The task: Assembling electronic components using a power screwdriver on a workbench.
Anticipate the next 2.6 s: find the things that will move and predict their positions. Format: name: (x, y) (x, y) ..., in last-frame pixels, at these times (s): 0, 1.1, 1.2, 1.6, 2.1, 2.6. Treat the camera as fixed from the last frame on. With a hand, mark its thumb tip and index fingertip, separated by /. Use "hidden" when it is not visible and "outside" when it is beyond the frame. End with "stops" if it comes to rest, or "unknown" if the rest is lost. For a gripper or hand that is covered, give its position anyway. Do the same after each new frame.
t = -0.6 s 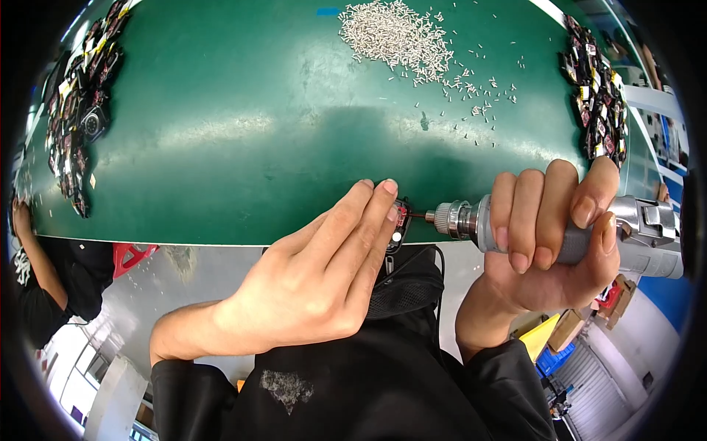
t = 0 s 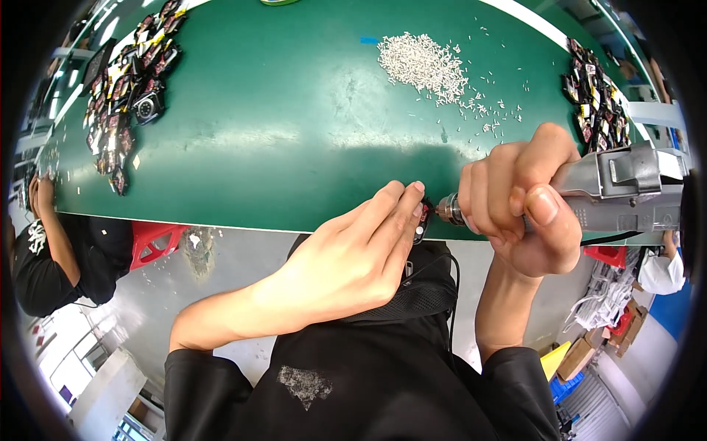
silver power screwdriver: (574, 196) (554, 221) (554, 223) (555, 225) (557, 229) (561, 256)
left hand: (379, 243)/(409, 206) (338, 57)/(350, 32) (368, 50)/(380, 31) (365, 45)/(380, 37) (366, 128)/(374, 127) (413, 242)/(412, 236)
right hand: (542, 201)/(532, 200) (551, 215)/(541, 214) (550, 217)/(541, 216) unknown

